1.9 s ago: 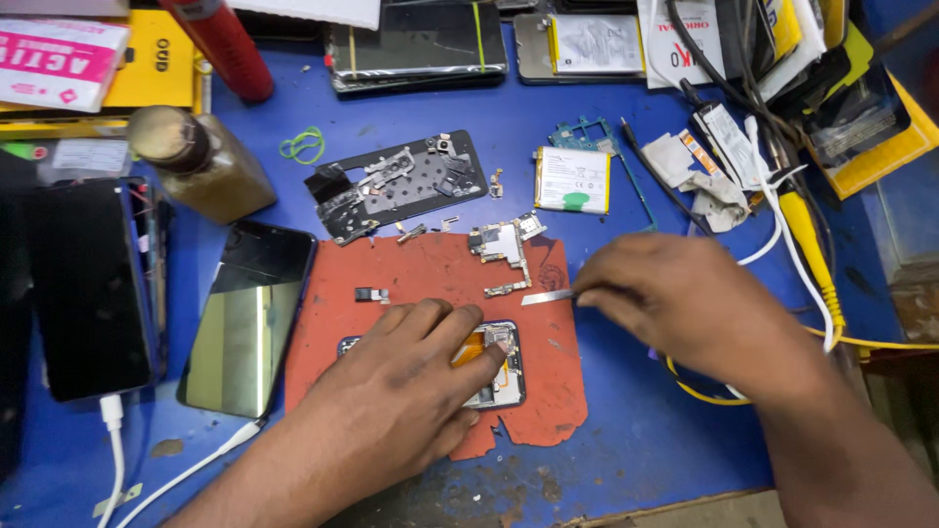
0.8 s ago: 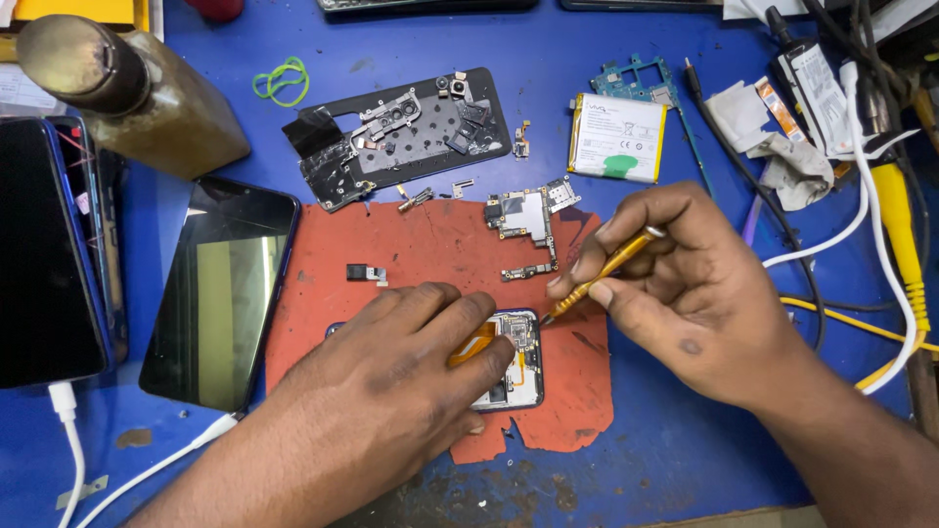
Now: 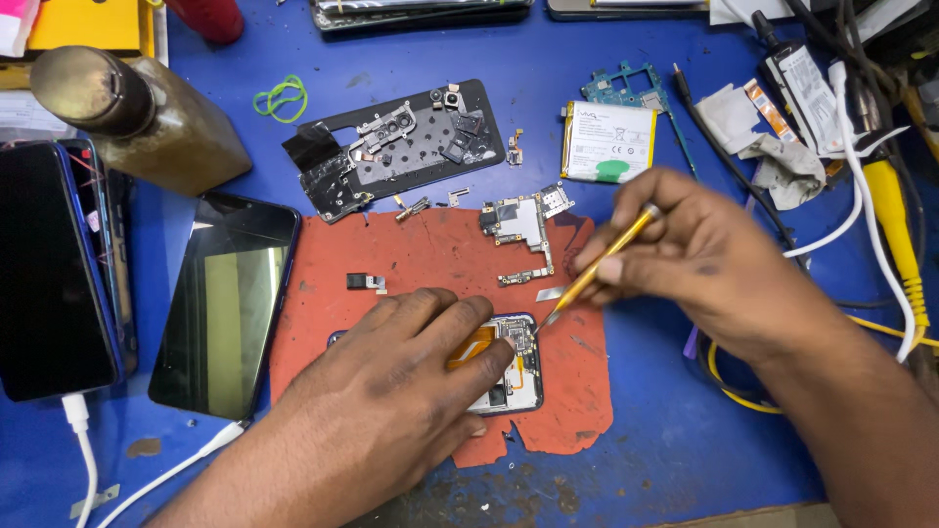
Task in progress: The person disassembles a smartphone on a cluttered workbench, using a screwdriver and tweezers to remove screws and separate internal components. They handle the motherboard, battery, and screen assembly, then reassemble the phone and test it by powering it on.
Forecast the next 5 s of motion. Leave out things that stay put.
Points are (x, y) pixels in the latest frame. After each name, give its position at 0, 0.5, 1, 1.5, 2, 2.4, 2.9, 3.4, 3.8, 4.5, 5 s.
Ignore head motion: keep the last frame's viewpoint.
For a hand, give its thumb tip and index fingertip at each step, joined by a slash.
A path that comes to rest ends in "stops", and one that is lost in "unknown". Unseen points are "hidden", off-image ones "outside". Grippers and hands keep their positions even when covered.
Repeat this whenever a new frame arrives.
gold precision screwdriver: (599, 265) (624, 279) (550, 364) (557, 375) (644, 299) (608, 392) (587, 433) (541, 374) (596, 406) (705, 367) (686, 368)
small square circuit board: (516, 336) (516, 336) (516, 336) (516, 336) (516, 336) (516, 336) (516, 336) (517, 330) (539, 331) (407, 220) (447, 218)
left hand: (470, 425)/(499, 354) (465, 415)/(493, 356) (466, 423)/(488, 360) (462, 417)/(496, 347) (453, 416)/(488, 349) (465, 423)/(495, 348) (465, 415)/(491, 352) (476, 424)/(488, 357) (505, 345)/(533, 299) (399, 228)/(383, 229) (456, 293)/(459, 270)
right hand: (614, 258)/(620, 226) (615, 283)/(583, 228) (556, 372)/(520, 341) (563, 386)/(526, 364) (660, 280)/(624, 306) (566, 409)/(563, 387) (569, 447)/(556, 413) (584, 451)/(544, 422) (592, 421)/(581, 386) (647, 339)/(662, 325) (626, 342)/(637, 327)

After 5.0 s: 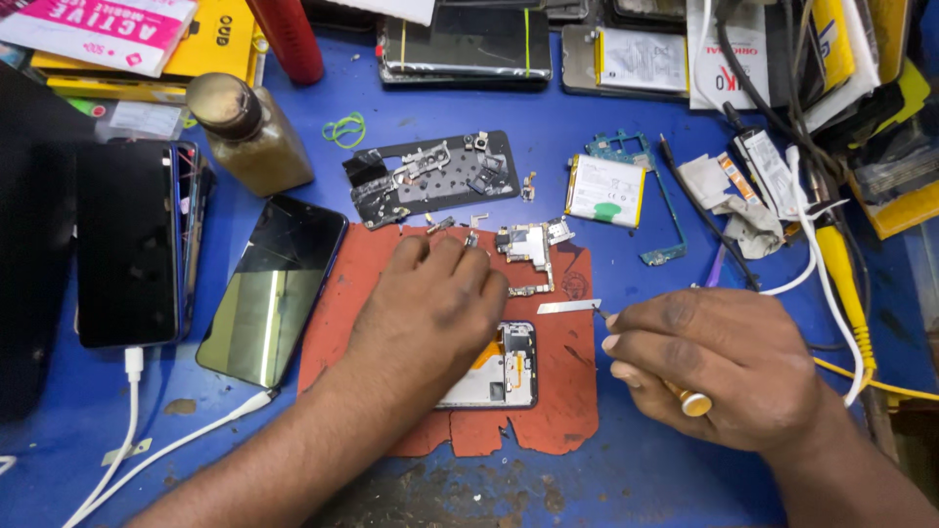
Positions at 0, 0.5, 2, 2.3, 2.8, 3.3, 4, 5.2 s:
gold precision screwdriver: (663, 378) (673, 307) hidden hidden (621, 363) stops
silver utility blade: (569, 307) (569, 307) (562, 323) (565, 333) (543, 364) (537, 366) stops
small square circuit board: (469, 242) (476, 267) stops
left hand: (470, 307)/(474, 287) (440, 359)/(437, 339) (460, 440)/(470, 329) (459, 441)/(467, 332) (460, 441)/(474, 335) stops
right hand: (614, 355)/(623, 339) (634, 302)/(645, 283) (578, 336)/(589, 313) (582, 352)/(592, 327) (574, 370)/(562, 352) (567, 375)/(548, 354) (566, 369)/(537, 359) (567, 370)/(543, 360)

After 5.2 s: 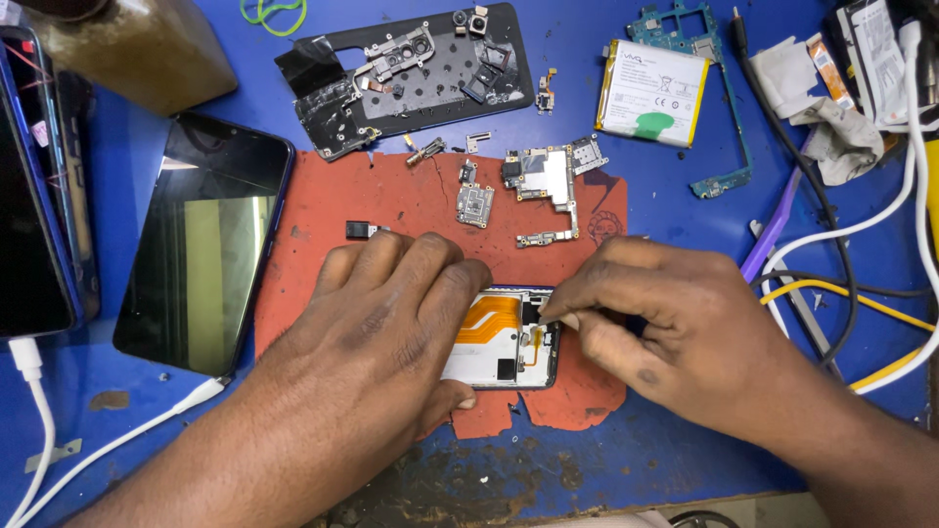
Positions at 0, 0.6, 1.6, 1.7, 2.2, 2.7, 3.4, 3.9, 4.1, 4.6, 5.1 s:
silver utility blade: (549, 324) (546, 335) (570, 320) (573, 321) (572, 320) (571, 320) (550, 343) (535, 343) (535, 349) (549, 345) (577, 310)
left hand: (463, 405)/(481, 284) (461, 403)/(479, 280) (518, 362)/(528, 341) (509, 374)/(518, 350) (492, 368)/(516, 348) (484, 362)/(519, 342) (473, 360)/(496, 330) (501, 402)/(489, 353) (502, 399)/(491, 350) (478, 378)/(510, 346) (495, 412)/(525, 380)
right hand: (585, 324)/(556, 312) (583, 339)/(555, 325) (603, 333)/(594, 306) (602, 332)/(590, 306) (603, 333)/(592, 307) (598, 332)/(589, 307) (583, 350)/(570, 331) (564, 349)/(549, 336) (567, 348)/(548, 339) (583, 347)/(568, 335) (614, 312)/(599, 296)

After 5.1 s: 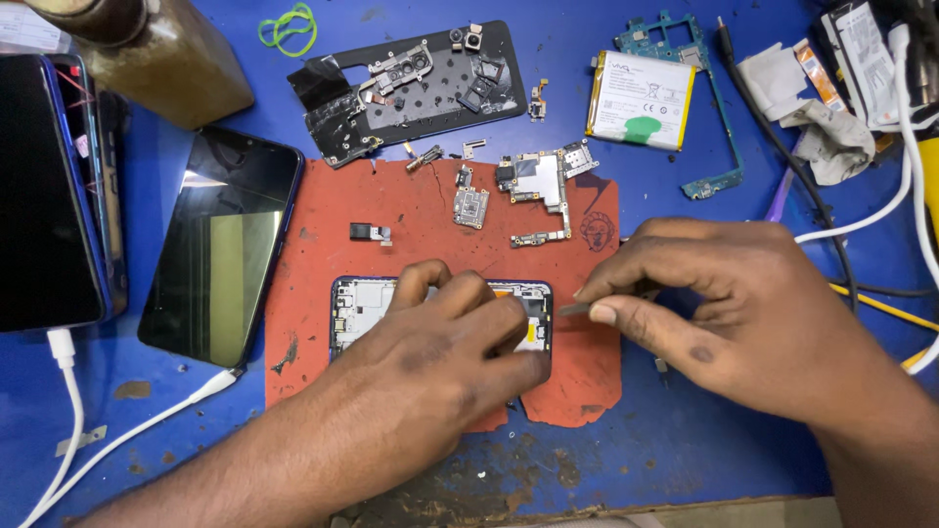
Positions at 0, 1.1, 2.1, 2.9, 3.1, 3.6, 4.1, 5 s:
silver utility blade: (574, 309) (609, 239) (579, 274) (550, 320) (548, 316) (544, 302) (546, 302) (552, 312)
left hand: (495, 410)/(523, 378) (422, 286)/(447, 245) (494, 402)/(506, 284) (504, 394)/(493, 273) (502, 395)/(489, 279) (500, 395)/(488, 275) (504, 382)/(497, 275) (505, 389)/(506, 273)
right hand: (610, 311)/(596, 296) (644, 245)/(633, 218) (624, 288)/(603, 269) (586, 339)/(572, 314) (577, 334)/(561, 310) (578, 334)/(556, 300) (573, 313)/(558, 293) (601, 317)/(559, 304)

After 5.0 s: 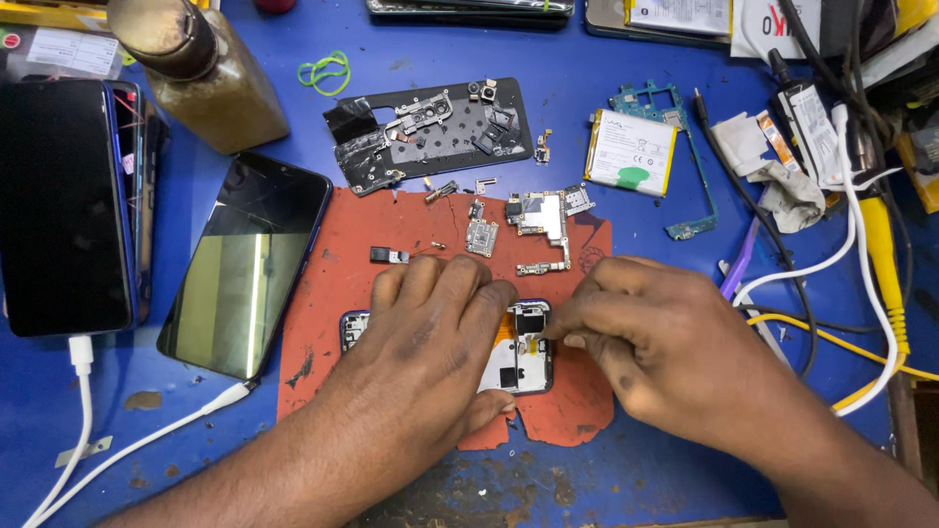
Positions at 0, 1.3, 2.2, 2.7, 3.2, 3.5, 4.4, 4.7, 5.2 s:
silver utility blade: (549, 339) (555, 339) (532, 352) (528, 366) (531, 362) (532, 355) (528, 367) (528, 366) (527, 353)
right hand: (593, 344)/(555, 331) (578, 327)/(558, 324) (561, 375)/(543, 351) (563, 430)/(543, 389) (572, 429)/(543, 383) (574, 407)/(550, 369) (555, 417)/(543, 379) (555, 433)/(535, 380) (564, 420)/(545, 368)

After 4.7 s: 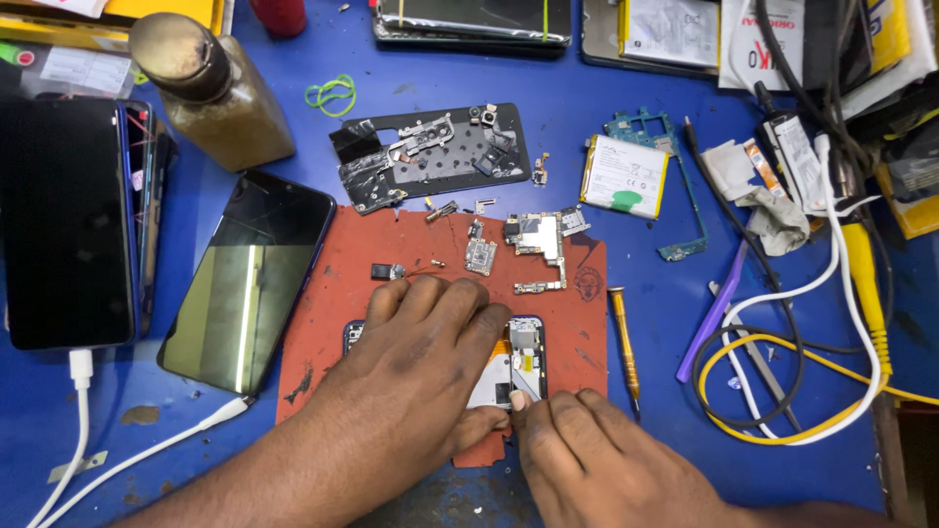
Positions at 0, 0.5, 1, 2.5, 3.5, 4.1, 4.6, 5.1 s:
silver utility blade: (524, 383) (523, 370) (527, 373) (527, 372) (589, 316) (581, 313) stops
small sensor with yellow flex cable: (527, 362) (527, 362) (527, 362) (527, 362) (527, 356) (472, 291) (431, 242) (416, 227)
left hand: (499, 424)/(503, 318) (491, 429)/(499, 319) (496, 430)/(498, 325) (507, 439)/(489, 329) (520, 360)/(523, 321) (529, 340)/(535, 320) (424, 227)/(422, 220) (374, 226)/(386, 219)
right hand: (550, 451)/(531, 397) (559, 438)/(540, 385) (564, 423)/(542, 374) (541, 402)/(542, 386) (604, 331)/(625, 326) (596, 328)/(622, 325) (593, 332)/(614, 318) (597, 330)/(613, 310)

